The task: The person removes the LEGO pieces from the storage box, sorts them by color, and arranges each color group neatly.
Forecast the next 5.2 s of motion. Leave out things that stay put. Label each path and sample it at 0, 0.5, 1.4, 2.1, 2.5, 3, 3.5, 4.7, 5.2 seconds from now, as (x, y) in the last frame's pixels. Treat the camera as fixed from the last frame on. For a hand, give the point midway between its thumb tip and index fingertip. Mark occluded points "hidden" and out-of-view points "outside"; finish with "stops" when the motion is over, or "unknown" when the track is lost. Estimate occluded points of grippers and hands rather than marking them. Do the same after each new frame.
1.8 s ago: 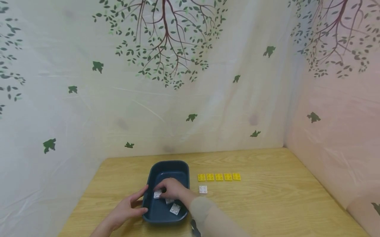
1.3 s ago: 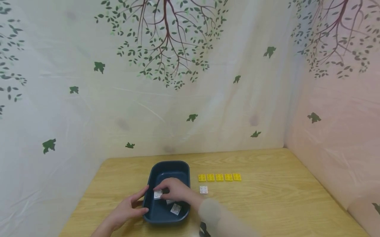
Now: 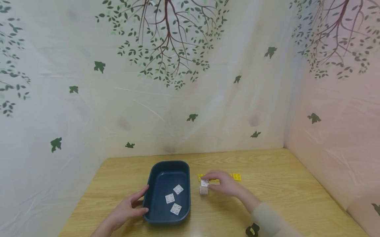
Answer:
white square LEGO plate: (205, 182) (212, 185) (214, 190) stops
right hand: (204, 183) (212, 184) (214, 190) (213, 190) (212, 190) (214, 189) (215, 183) (186, 185) (172, 192)

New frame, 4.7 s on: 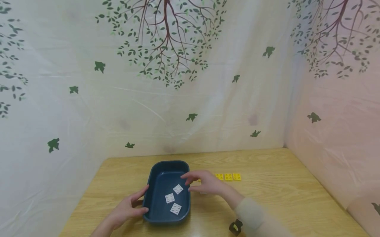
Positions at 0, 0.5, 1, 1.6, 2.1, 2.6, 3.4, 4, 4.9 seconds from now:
white square LEGO plate: (170, 198) (170, 198) (170, 198) (170, 198) (170, 198) (168, 197) (165, 192) (171, 187) (192, 181)
right hand: (185, 184) (170, 190) (166, 194) (168, 198) (168, 199) (168, 199) (165, 192) (171, 187) (192, 180)

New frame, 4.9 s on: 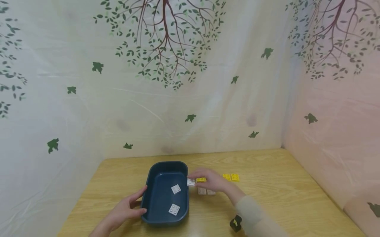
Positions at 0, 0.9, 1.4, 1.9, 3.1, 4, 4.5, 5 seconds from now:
white square LEGO plate: (191, 182) (214, 182) (221, 185) (222, 188) stops
right hand: (191, 181) (215, 182) (221, 184) (223, 187) (222, 191) (213, 181) (204, 183) (194, 186)

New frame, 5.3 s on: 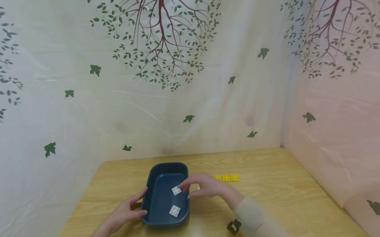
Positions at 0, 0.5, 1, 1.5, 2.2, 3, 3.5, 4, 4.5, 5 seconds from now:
white square LEGO plate: (175, 211) (175, 211) (175, 211) (175, 211) (172, 210) (167, 207) (166, 204) (166, 197) (180, 189) (208, 186)
right hand: (184, 192) (174, 204) (170, 208) (170, 209) (171, 210) (167, 207) (166, 203) (166, 196) (181, 189) (207, 186)

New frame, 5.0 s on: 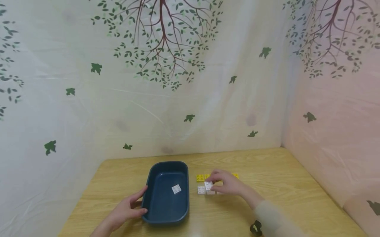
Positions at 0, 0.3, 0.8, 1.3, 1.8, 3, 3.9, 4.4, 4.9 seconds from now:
white square LEGO plate: (208, 186) (221, 187) (231, 188) stops
right hand: (208, 186) (221, 186) (230, 188) (230, 189) (230, 190) (225, 178) (205, 182) (189, 183) (177, 189)

